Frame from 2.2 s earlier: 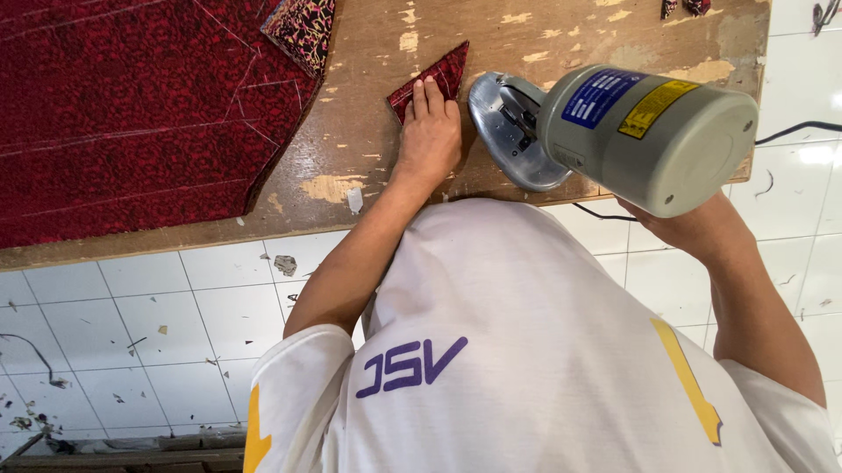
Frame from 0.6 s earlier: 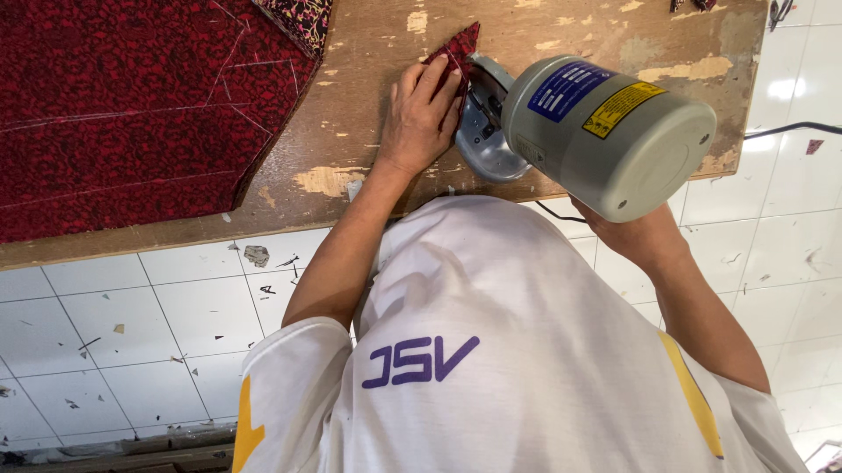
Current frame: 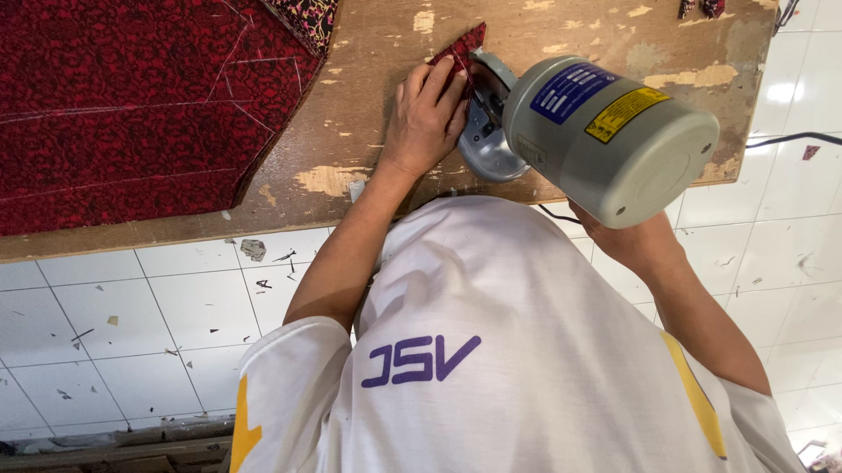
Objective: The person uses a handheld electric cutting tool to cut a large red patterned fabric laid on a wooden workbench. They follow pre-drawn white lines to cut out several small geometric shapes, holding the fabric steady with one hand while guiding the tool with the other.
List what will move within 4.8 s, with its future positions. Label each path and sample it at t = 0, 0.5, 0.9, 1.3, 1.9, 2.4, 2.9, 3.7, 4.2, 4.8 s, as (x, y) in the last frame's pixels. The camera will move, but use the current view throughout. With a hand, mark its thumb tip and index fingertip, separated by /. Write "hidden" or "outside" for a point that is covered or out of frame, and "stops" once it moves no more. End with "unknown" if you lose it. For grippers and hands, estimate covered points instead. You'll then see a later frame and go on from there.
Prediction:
grey electric rotary fabric cutter: (591, 135) (600, 145) (594, 141) (593, 139) (584, 128) (579, 117) (575, 99) (620, 48) (655, 129) (626, 148)
small red pentagonal fabric piece: (453, 63) (456, 66) (456, 66) (456, 66) (456, 69) (451, 72) (447, 75) (439, 82) (431, 67) (427, 65)
right hand: (574, 201)/(568, 190) (583, 208)/(578, 197) (574, 204)/(570, 195) (571, 204)/(569, 193) (562, 190)/(559, 180) (559, 180)/(554, 171) (556, 165)/(552, 153) (596, 120)/(605, 106) (630, 178)/(631, 158) (627, 195)/(621, 178)

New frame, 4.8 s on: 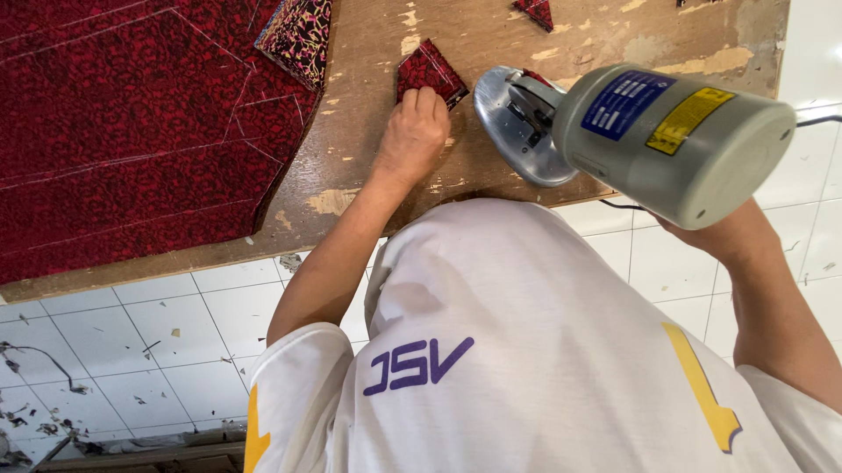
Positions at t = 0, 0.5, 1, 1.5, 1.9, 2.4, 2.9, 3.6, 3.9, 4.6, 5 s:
grey electric rotary fabric cutter: (641, 139) (623, 126) (614, 134) (601, 126) (607, 127) (608, 123) (614, 130) (615, 133) (614, 131) (596, 116) (593, 108)
left hand: (431, 121)/(433, 108) (433, 114)/(435, 102) (432, 102)/(426, 102) (444, 100)/(431, 74) (452, 97)/(440, 66) (456, 98)/(443, 66) (460, 99)/(446, 68) (463, 104)/(448, 72) (462, 103)/(448, 71) (462, 105)/(448, 71) (456, 93)/(439, 61)
right hand: (646, 188)/(637, 171) (627, 185)/(621, 166) (624, 193)/(615, 169) (613, 187)/(601, 164) (618, 185)/(600, 164) (612, 185)/(601, 165) (619, 188)/(607, 171) (620, 195)/(607, 174) (617, 193)/(605, 174) (597, 183)/(584, 164) (595, 177)/(580, 165)

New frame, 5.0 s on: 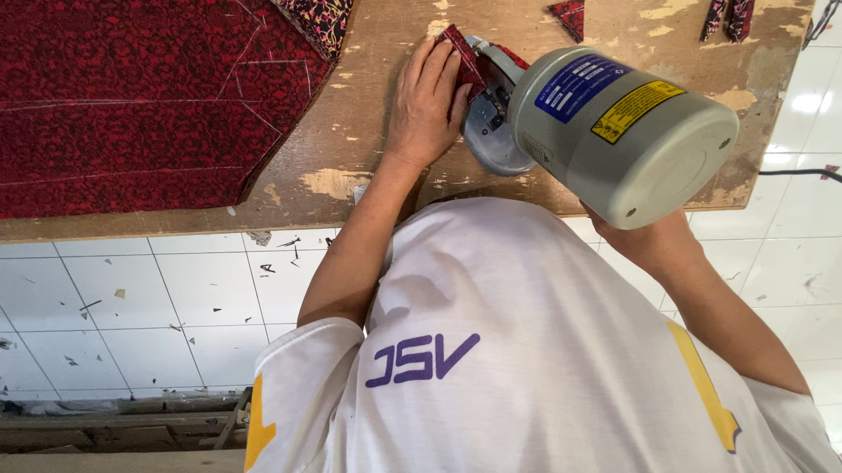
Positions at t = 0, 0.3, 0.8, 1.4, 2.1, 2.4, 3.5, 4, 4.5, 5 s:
grey electric rotary fabric cutter: (600, 129) (601, 124) (596, 116) (591, 108) (590, 103) (592, 101) (777, 82) (734, 111) (684, 88) (685, 75)
small red pentagonal fabric piece: (457, 63) (460, 63) (465, 67) (469, 72) (474, 80) (478, 86) (476, 128) (469, 138) (425, 95) (428, 93)
narrow patterned fabric offcut: hidden hidden (517, 50) (516, 40) (512, 24) (513, 23) hidden (675, 0) hidden hidden
left hand: (466, 89)/(455, 53) (470, 89)/(457, 54) (474, 94)/(460, 56) (476, 100)/(461, 59) (486, 108)/(469, 68) (492, 114)/(475, 73) (471, 142)/(453, 102) (461, 141)/(446, 121) (421, 96)/(408, 75) (397, 75)/(407, 65)
right hand: (590, 195)/(579, 181) (584, 194)/(576, 180) (580, 184)/(572, 171) (575, 177)/(567, 162) (573, 174)/(564, 158) (575, 175)/(567, 160) (704, 151)/(720, 142) (656, 173)/(668, 163) (624, 165)/(639, 146) (628, 149)/(646, 132)

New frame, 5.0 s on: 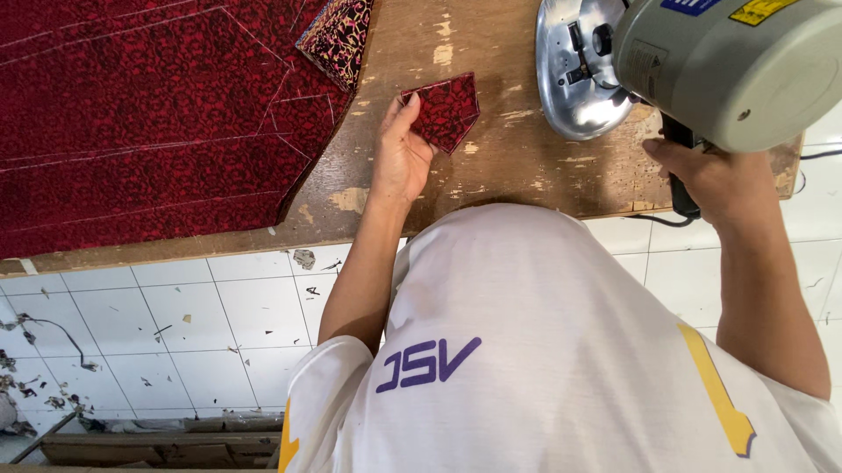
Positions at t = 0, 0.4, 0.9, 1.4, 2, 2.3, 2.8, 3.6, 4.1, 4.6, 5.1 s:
grey electric rotary fabric cutter: (692, 63) (688, 84) stops
small red pentagonal fabric piece: (442, 112) (452, 116) (478, 143) (476, 170) (447, 139) (452, 136) (439, 123) (446, 134) (464, 160) (561, 221) (730, 196)
left hand: (411, 99)/(421, 89) (419, 103)/(430, 96) (446, 127)/(458, 121) (466, 158)/(473, 145) (423, 135)/(430, 121) (410, 142)/(426, 142) (414, 148)/(416, 145) (412, 148)/(415, 132) (441, 168)/(442, 155) (456, 175)/(455, 166) (457, 146)/(455, 140)
right hand: (650, 146)/(668, 126) (688, 224)/(690, 229) (510, 137)/(515, 111) (498, 129)/(484, 120) (484, 129)/(484, 101) (476, 115)/(471, 90) (469, 142)/(471, 92) (474, 146)/(478, 99) (480, 167)/(483, 129) (567, 225)/(565, 203) (748, 191)/(776, 174)

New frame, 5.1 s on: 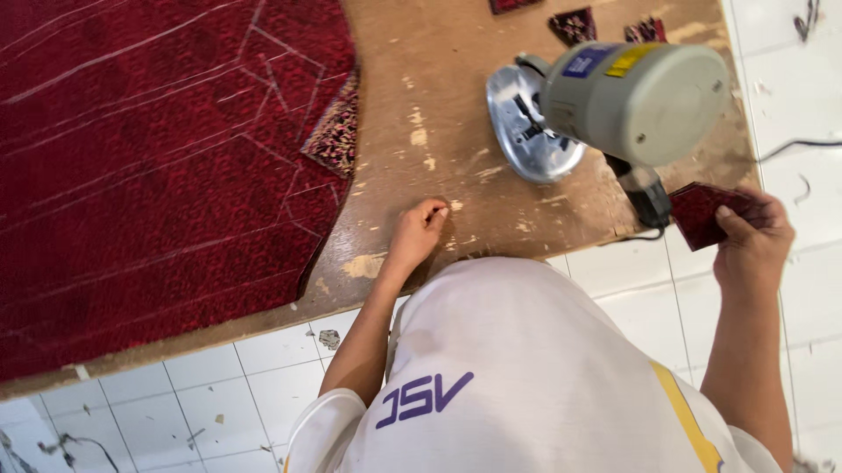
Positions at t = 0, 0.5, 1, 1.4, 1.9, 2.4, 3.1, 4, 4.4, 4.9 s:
small red pentagonal fabric piece: (707, 214) (694, 177) (688, 171) (688, 167) (689, 161) (705, 181) (729, 193) (723, 189) stops
left hand: (444, 211)/(442, 207) (438, 208)/(439, 203) (439, 205)/(441, 200) (442, 203)/(444, 199) (443, 202)/(444, 198) (441, 209)/(444, 205) (419, 223)/(420, 220) stops
right hand: (721, 207)/(740, 187) (711, 161)/(722, 139) (710, 158)/(714, 140) (716, 160)/(727, 143) (703, 175)/(705, 173) (704, 190)/(706, 185) (662, 215)/(673, 210) (667, 210)/(672, 204) stops

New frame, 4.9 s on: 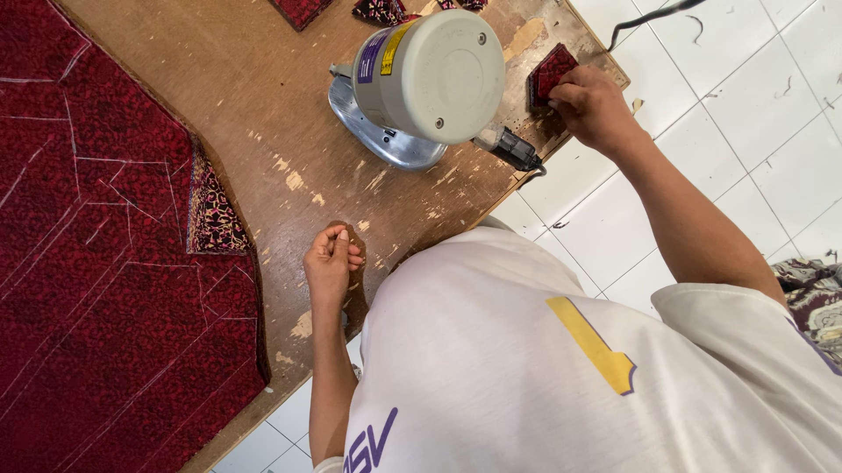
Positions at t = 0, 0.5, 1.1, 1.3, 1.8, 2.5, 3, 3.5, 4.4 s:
grey electric rotary fabric cutter: (417, 85) (417, 85) (417, 85) (417, 85) (417, 85) (417, 85) (433, 35) (376, 1) (266, 50)
small red pentagonal fabric piece: (553, 75) (532, 60) (527, 56) (541, 55) stops
large red patterned fabric: (112, 259) (112, 259) (112, 259) (112, 259) (90, 336) (130, 332) (107, 294) stops
left hand: (345, 234)/(348, 229) (348, 213)/(352, 209) (326, 202)/(326, 195) (251, 215)/(250, 209) (238, 188)/(194, 188) (287, 179)/(242, 162) (313, 181)/(267, 157) (316, 181)/(266, 161) (369, 241)/(339, 225)
right hand: (555, 102)/(551, 98) (547, 71)/(550, 70) (559, 59)/(564, 60) (581, 50)/(586, 53) (609, 42)/(591, 60) (589, 70)/(587, 71) (546, 76)/(563, 55) (457, 51)/(478, 35) (604, 141)/(599, 122)

